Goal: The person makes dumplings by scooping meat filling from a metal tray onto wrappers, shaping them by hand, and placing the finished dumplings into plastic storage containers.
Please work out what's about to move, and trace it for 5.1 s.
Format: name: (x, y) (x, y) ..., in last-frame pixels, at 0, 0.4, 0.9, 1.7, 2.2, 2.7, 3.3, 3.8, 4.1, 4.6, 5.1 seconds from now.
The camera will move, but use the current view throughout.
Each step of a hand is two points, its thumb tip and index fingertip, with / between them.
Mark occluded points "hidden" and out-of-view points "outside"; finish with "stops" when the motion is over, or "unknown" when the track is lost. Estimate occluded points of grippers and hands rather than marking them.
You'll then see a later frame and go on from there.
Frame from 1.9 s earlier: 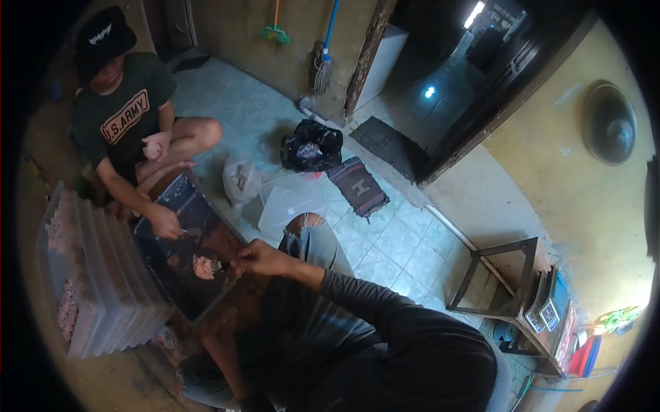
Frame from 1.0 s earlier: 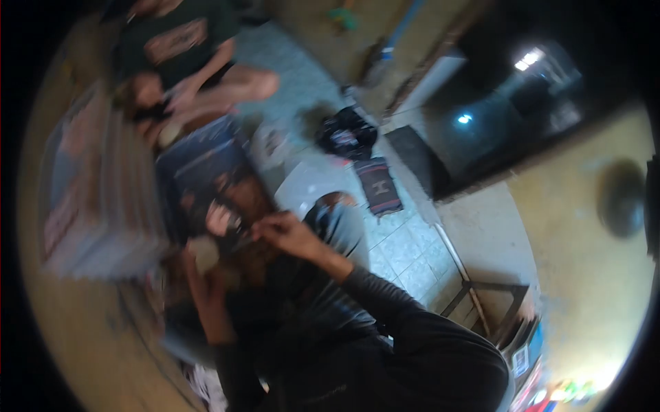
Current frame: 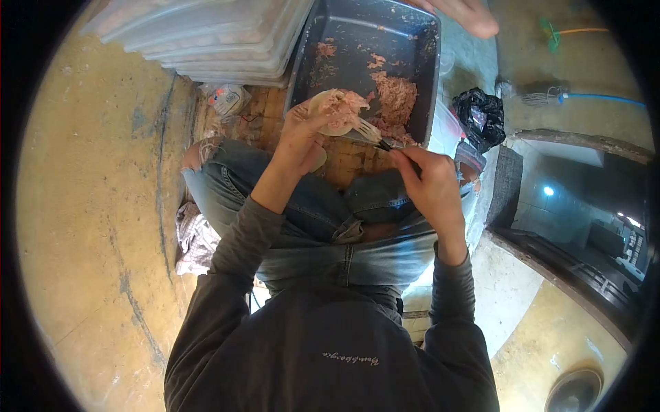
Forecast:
black-handled metal fork: (379, 142) (388, 149) (392, 144) (406, 137) (397, 152) (392, 152) (388, 189) (377, 154) (399, 105) (371, 92) (354, 151)
dumpling with pink meat filling: (334, 111) (356, 120) (358, 125) (368, 119) (316, 130) (363, 158) (362, 169) (322, 136) (269, 119) (278, 134) (324, 137)
left hand: (338, 110)/(343, 96) (356, 122)/(361, 101) (360, 128)/(364, 105) (371, 111)/(376, 98) (311, 115)/(326, 102) (351, 142)/(366, 135) (356, 164)/(377, 144) (322, 134)/(334, 118) (270, 121)/(271, 98) (267, 126)/(282, 110) (307, 127)/(325, 114)
right hand: (398, 155)/(401, 156) (403, 168)/(398, 170) (403, 168)/(406, 166) (418, 159)/(416, 165) (406, 167)/(407, 171) (397, 157)/(405, 162) (404, 204)/(405, 203) (400, 156)/(405, 157) (400, 100)/(412, 108) (387, 98)/(393, 100) (371, 156)/(373, 158)

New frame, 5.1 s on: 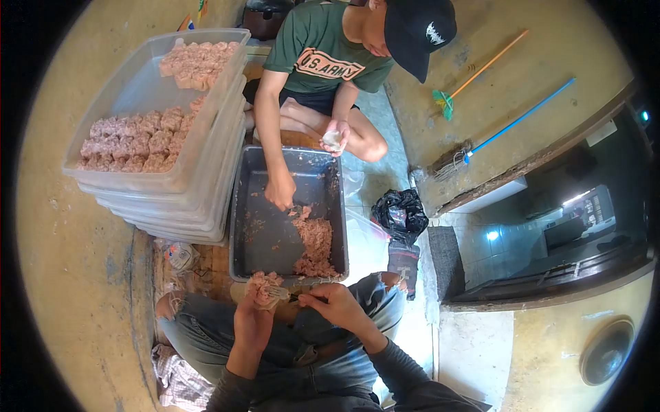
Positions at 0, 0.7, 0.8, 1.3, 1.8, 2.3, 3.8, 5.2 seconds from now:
black-handled metal fork: (290, 297) (286, 302) (287, 300) (290, 309) (334, 287) (340, 297) (307, 306) (301, 333)
dumpling with pink meat filling: (265, 290) (264, 295) (259, 293) (255, 297) (311, 280) (316, 291) (250, 299) (266, 326)
left hand: (251, 286)/(262, 272) (254, 289)/(262, 277) (248, 288)/(257, 275) (234, 289)/(254, 281) (278, 265)/(315, 255) (287, 266)/(328, 264) (279, 310)/(263, 291) (291, 344)/(297, 302)
right hand: (303, 297)/(305, 298) (296, 302)/(303, 301) (296, 304)/(304, 303) (300, 312)/(305, 312) (348, 299)/(351, 302) (359, 307)/(357, 308) (328, 315)/(327, 311) (318, 339)/(317, 334)

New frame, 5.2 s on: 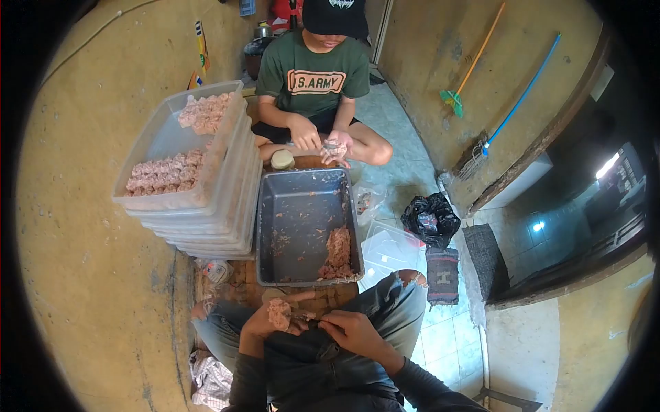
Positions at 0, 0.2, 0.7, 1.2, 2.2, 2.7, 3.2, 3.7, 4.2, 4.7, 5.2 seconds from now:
black-handled metal fork: (310, 320) (315, 316) (318, 317) (338, 307) (314, 331) (332, 308) (321, 318) (313, 301) (313, 297) (310, 303) (311, 305)
dumpling with pink meat filling: (278, 313) (288, 308) (294, 308) (297, 298) (282, 329) (302, 295) (292, 298) (283, 292) (289, 289) (289, 294) (275, 290)
left hand: (298, 328)/(309, 295) (309, 324)/(318, 295) (331, 320)/(310, 310) (311, 302)/(308, 287) (306, 344)/(309, 322) (314, 310)/(314, 294) (314, 309)/(312, 292) (304, 295)/(297, 288) (306, 294)/(296, 288) (309, 300)/(298, 293) (295, 278)/(277, 282)
right hand: (325, 325)/(325, 322) (331, 320)/(331, 317) (332, 328)/(334, 326) (351, 323)/(352, 322) (330, 337)/(333, 331) (342, 317)/(344, 310) (334, 323)/(340, 318) (324, 307)/(333, 309) (319, 305)/(330, 308) (323, 305)/(331, 308) (325, 310)/(325, 312)

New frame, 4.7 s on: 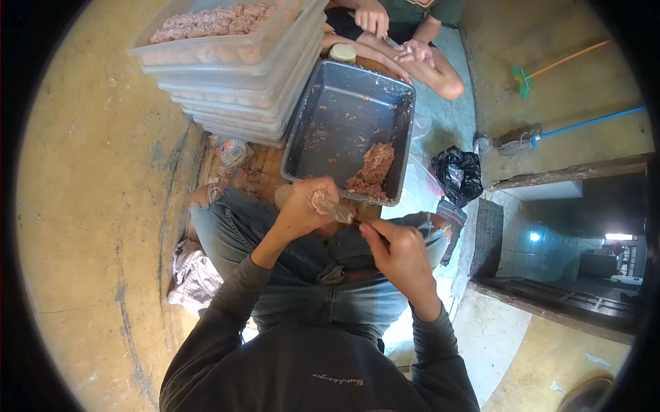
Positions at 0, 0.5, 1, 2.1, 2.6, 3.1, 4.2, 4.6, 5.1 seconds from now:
black-handled metal fork: (351, 219) (349, 222) (338, 207) (373, 221) (366, 231) (363, 225) (373, 222) (369, 231) (376, 228)
dumpling with pink meat filling: (323, 201) (311, 192) (310, 188) (328, 203) (338, 203) (339, 212) (336, 212) (324, 186) (324, 191)
left hand: (344, 215)/(334, 202) (339, 184)/(317, 183) (330, 177)/(311, 175) (357, 204)/(340, 202) (365, 205)/(347, 201) (361, 223)/(363, 202) (360, 229)/(352, 214) (358, 198)/(341, 195) (355, 210)/(352, 191)
right hand: (367, 227)/(374, 233) (364, 234)/(361, 236) (351, 219)/(346, 223) (385, 237)/(385, 235) (386, 244)/(380, 246) (382, 238)/(382, 238) (391, 235)/(398, 237) (388, 242)/(393, 235) (393, 240)/(395, 232)

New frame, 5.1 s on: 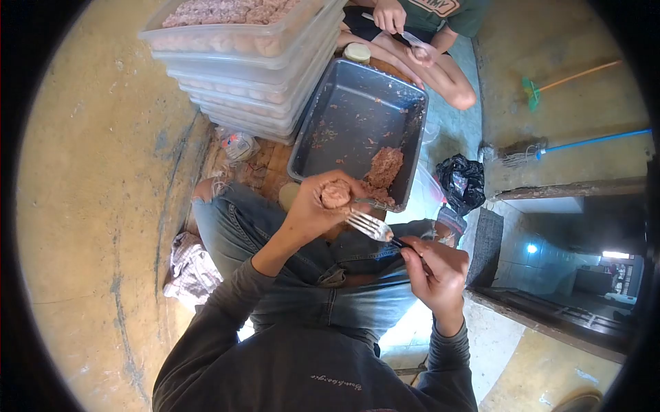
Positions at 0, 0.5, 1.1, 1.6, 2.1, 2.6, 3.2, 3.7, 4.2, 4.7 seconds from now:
black-handled metal fork: (387, 236) (386, 232) (388, 215) (399, 229) (379, 237) (383, 244) (380, 243) (372, 254) (387, 238) (386, 225)
dumpling with pink meat filling: (335, 195) (346, 204) (346, 186) (348, 197) (337, 211) (353, 219) (349, 226) (339, 231) (346, 221) (332, 191)
left hand: (366, 217)/(364, 196) (366, 220)/(362, 204) (359, 198)/(360, 186) (362, 210)/(360, 199) (346, 221)/(345, 210) (376, 242)/(381, 216) (379, 251)/(377, 217) (358, 267)/(358, 244) (374, 253)/(374, 222) (369, 215)/(362, 191)
right hand: (403, 249)/(405, 241) (406, 248)/(410, 241) (401, 234)/(404, 231) (411, 245)/(409, 246) (385, 249)/(389, 251) (395, 256)/(400, 261) (398, 256)/(405, 258) (392, 265)/(402, 262) (405, 252)/(410, 254) (409, 242)/(408, 244)

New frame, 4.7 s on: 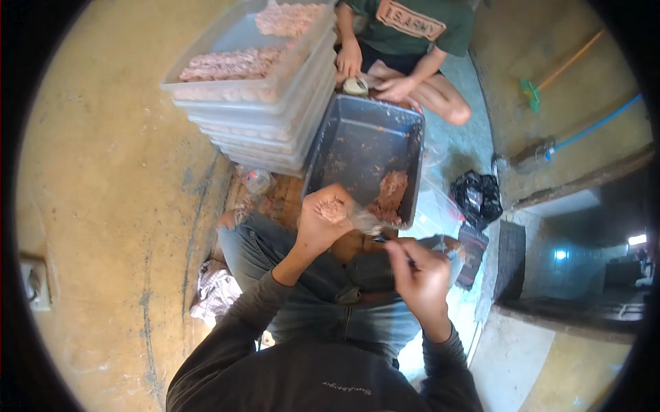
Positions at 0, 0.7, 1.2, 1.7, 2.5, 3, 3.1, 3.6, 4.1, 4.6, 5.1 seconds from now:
black-handled metal fork: (376, 233) (426, 246) (420, 246) (422, 248) (425, 247) (420, 229) (409, 220) hidden hidden hidden hidden
dumpling with pink meat filling: (331, 209) (243, 6) (279, 38) hidden hidden hidden hidden hidden hidden hidden hidden
round pale dumpling wrapper: (312, 227) (312, 227) (312, 227) (312, 227) (309, 218) (326, 226) (319, 233) (329, 245) (342, 244) (352, 236) (359, 229)
left hand: (365, 227)/(357, 207) (240, 13)/outside (262, 48)/(285, 42) (262, 30)/(275, 9) (322, 233)/(320, 229) (321, 233)/(326, 227) (315, 238)/(323, 230) (328, 242)/(332, 239) (336, 245)/(352, 230) (345, 259)/(361, 248) (371, 225)/(373, 236)
right hand: (398, 245)/(399, 248) (427, 260)/(420, 263) (425, 258)/(421, 261) (428, 260)/(424, 260) (429, 258)/(428, 254) (424, 236)/(424, 239) (413, 226)/(413, 228) (392, 200)/(393, 200) (400, 187)/(401, 187) (394, 196)/(396, 196) (397, 182)/(398, 183)

